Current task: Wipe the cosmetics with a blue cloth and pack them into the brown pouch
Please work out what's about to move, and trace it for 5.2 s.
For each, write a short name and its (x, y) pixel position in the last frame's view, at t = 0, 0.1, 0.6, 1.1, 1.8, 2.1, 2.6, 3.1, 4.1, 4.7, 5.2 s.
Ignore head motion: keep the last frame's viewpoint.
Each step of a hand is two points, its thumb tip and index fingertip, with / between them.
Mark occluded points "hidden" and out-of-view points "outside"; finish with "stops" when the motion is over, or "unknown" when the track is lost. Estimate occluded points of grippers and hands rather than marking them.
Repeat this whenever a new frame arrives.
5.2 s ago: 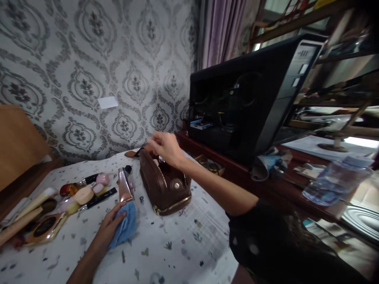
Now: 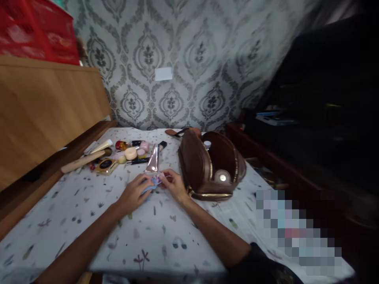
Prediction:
blue cloth: (149, 188) (148, 187) (153, 178) (148, 179) (145, 182) (143, 187) (137, 184) (129, 181) (137, 183) (139, 181) (164, 178)
pink and white floral tube: (156, 180) (157, 180) (158, 177) (158, 177) (152, 180) (151, 184) (146, 185) (144, 185) (150, 172) (155, 169) (187, 161)
left hand: (150, 187)/(154, 187) (149, 186)/(152, 185) (152, 184)/(157, 182) (149, 182)/(151, 177) (148, 177)/(150, 175) (147, 179)/(141, 185) (140, 171)/(135, 181) (130, 164)/(128, 177) (141, 171)/(139, 175) (144, 171)/(142, 169) (171, 168)/(169, 159)
right hand: (158, 176)/(160, 175) (159, 174)/(161, 175) (160, 172)/(168, 177) (164, 169)/(167, 171) (156, 179)/(155, 175) (155, 180)/(154, 173) (153, 180)/(152, 178) (150, 188)/(152, 182) (160, 172)/(161, 171) (163, 174)/(165, 170) (202, 167)/(199, 158)

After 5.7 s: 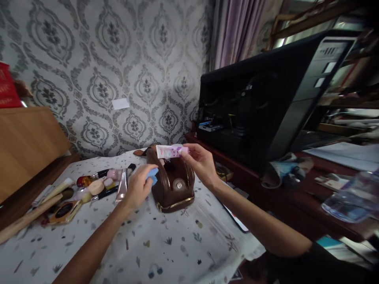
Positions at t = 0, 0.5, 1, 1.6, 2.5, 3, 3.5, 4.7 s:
blue cloth: (153, 175) (156, 185) (156, 184) (157, 184) (164, 149) hidden hidden hidden
pink and white floral tube: (172, 151) (168, 146) (164, 148) hidden hidden hidden hidden hidden
left hand: (148, 179)/(159, 168) (150, 185)/(163, 174) (150, 185)/(163, 174) (151, 185)/(163, 174) (161, 152)/(165, 151) unknown
right hand: (181, 152)/(181, 148) (170, 142)/(169, 141) (164, 145)/(164, 145) (163, 150)/(164, 147) (169, 152)/(167, 150) (169, 154)/(166, 151) (169, 159)/(166, 154) (171, 158)/(168, 154)

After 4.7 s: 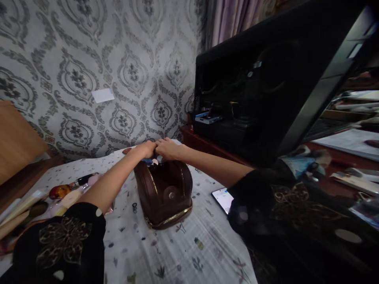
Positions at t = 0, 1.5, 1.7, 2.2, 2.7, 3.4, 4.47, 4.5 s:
blue cloth: hidden (97, 230) (96, 228) (95, 228) (72, 214) hidden (85, 213) (85, 214)
round pink jar: (94, 180) (94, 180) (94, 180) (94, 180) (94, 180) (94, 180) (93, 201) (93, 203)
right hand: (162, 159)/(159, 154) (105, 241)/(97, 239) (105, 242)/(98, 242) (106, 242)/(97, 243) (106, 242)/(99, 244) (105, 243)/(100, 244) (102, 245)/(103, 241) (102, 245)/(102, 241)

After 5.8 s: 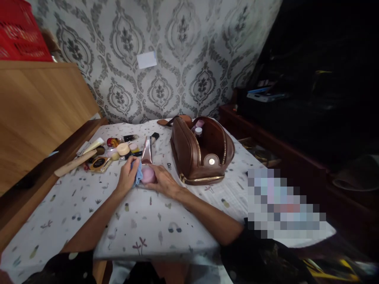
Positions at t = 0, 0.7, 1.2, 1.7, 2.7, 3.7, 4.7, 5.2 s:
round pink jar: (148, 174) (149, 175) (153, 172) (152, 170) (156, 165) (152, 171) stops
left hand: (138, 160)/(140, 163) (142, 165)/(143, 169) (151, 179)/(149, 162) (149, 172)/(147, 162) (145, 171)/(145, 166) (143, 168)/(148, 163) (144, 166)/(145, 163) (152, 177)/(148, 160)
right hand: (144, 187)/(145, 166) (145, 187)/(146, 167) (147, 181)/(148, 164) (147, 180)/(150, 163) (152, 174)/(157, 159) (147, 179)/(151, 164) stops

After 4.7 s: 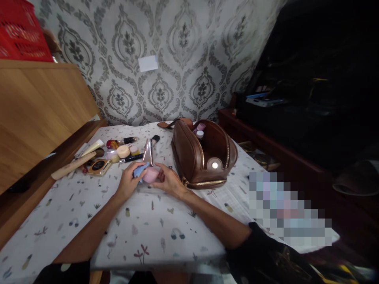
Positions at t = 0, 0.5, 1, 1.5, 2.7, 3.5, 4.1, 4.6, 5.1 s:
blue cloth: (140, 170) (144, 172) (143, 172) (142, 173) (152, 181) (141, 175) (147, 181) (140, 178) (145, 172)
round pink jar: (152, 174) (153, 174) (154, 174) (156, 174) (160, 175) (158, 170) (159, 175) (153, 173) (162, 167)
left hand: (146, 170)/(147, 166) (154, 180)/(150, 164) (153, 178)/(150, 165) (150, 173)/(149, 167) (151, 183)/(159, 176) (144, 172)/(148, 171) (150, 181)/(156, 179) (144, 166)/(146, 167) (149, 159)/(149, 159)
right hand: (149, 186)/(152, 164) (149, 184)/(151, 166) (150, 186)/(152, 163) (150, 184)/(155, 166) (156, 180)/(154, 170) (151, 176)/(155, 161) (150, 185)/(154, 160) (149, 184)/(152, 166) (157, 180)/(156, 155)

